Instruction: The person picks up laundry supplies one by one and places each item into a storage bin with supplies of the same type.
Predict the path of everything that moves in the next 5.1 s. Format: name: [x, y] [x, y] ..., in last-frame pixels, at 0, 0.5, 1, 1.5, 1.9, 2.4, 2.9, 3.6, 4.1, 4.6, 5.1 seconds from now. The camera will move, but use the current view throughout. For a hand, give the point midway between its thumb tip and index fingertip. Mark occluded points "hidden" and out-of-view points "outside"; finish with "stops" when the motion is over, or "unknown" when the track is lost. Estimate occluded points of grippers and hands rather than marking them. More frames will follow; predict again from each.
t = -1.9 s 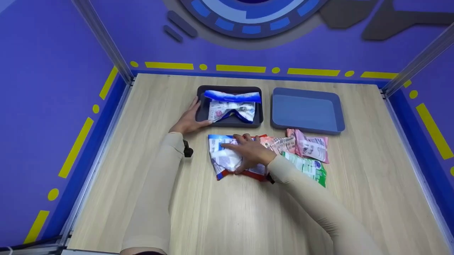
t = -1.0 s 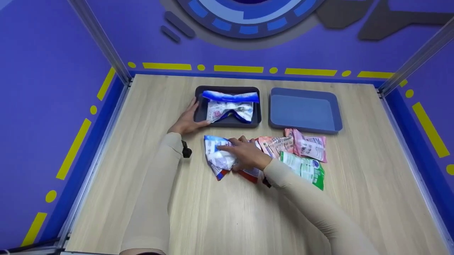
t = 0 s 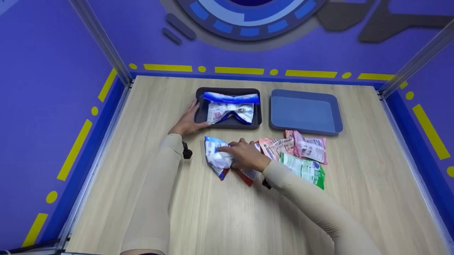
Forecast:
right hand: [226, 160] [226, 159] [226, 158] [227, 157] [228, 156] [229, 156] [230, 156] [230, 155] [231, 153] [232, 151] [232, 147]

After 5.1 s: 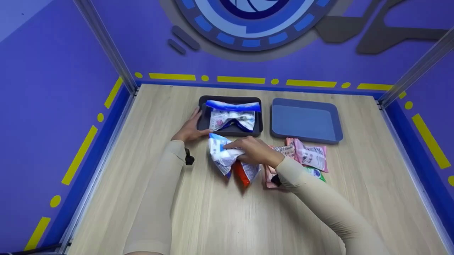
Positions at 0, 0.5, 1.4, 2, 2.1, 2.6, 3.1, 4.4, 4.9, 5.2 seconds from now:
white, blue and red detergent bag: [236, 157] [237, 154] [241, 146] [242, 139] [242, 137] [242, 131] [242, 124] [241, 109] [239, 105] [239, 103]
right hand: [233, 154] [234, 152] [238, 143] [239, 136] [239, 135] [238, 128] [240, 122] [239, 108] [237, 103] [237, 101]

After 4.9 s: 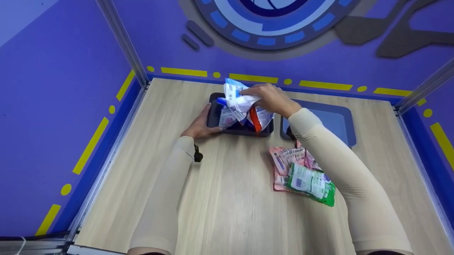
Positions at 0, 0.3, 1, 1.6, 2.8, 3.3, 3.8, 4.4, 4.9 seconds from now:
white, blue and red detergent bag: [251, 104] [251, 102] [248, 100] [247, 100] [246, 102] [244, 104] [242, 104] [240, 107] [239, 109]
right hand: [250, 102] [249, 100] [247, 97] [245, 97] [245, 99] [243, 101] [241, 101] [238, 103] [235, 106]

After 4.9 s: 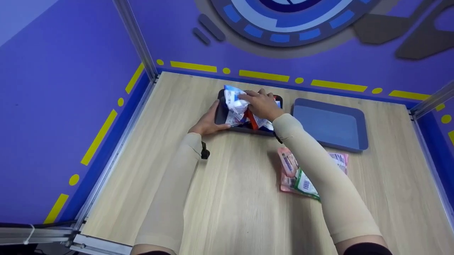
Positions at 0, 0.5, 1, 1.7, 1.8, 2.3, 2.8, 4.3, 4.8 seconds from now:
right hand: [245, 104] [248, 110] [248, 112] [247, 113] [247, 113] [246, 113] [247, 113] [273, 120] [287, 130]

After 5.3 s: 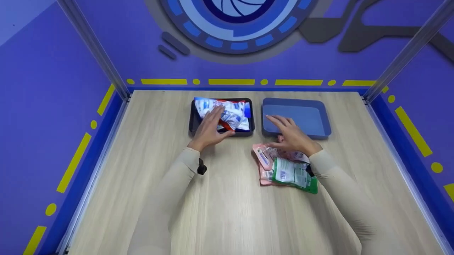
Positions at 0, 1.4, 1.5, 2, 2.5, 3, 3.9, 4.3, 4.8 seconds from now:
small pink pouch: [298, 154] [298, 154] [298, 154] [301, 150] [304, 150] [306, 148] [311, 151] stops
left hand: [232, 123] [261, 127] [262, 127] [264, 127] [264, 125] [266, 124] stops
right hand: [269, 134] [292, 149] [292, 149] [295, 152] [297, 151] [300, 151] [305, 156] stops

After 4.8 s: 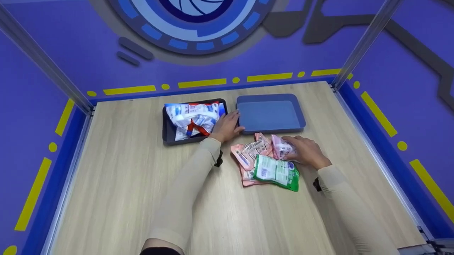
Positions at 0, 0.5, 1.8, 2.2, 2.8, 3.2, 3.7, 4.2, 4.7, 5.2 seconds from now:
small pink pouch: [287, 149] [285, 149] [285, 148] [286, 149] [288, 147] [289, 146] [290, 146] [291, 145] [292, 140] [294, 134]
right hand: [284, 151] [284, 151] [284, 151] [285, 150] [285, 148] [287, 147] [288, 146] [290, 146] [290, 141] [292, 135]

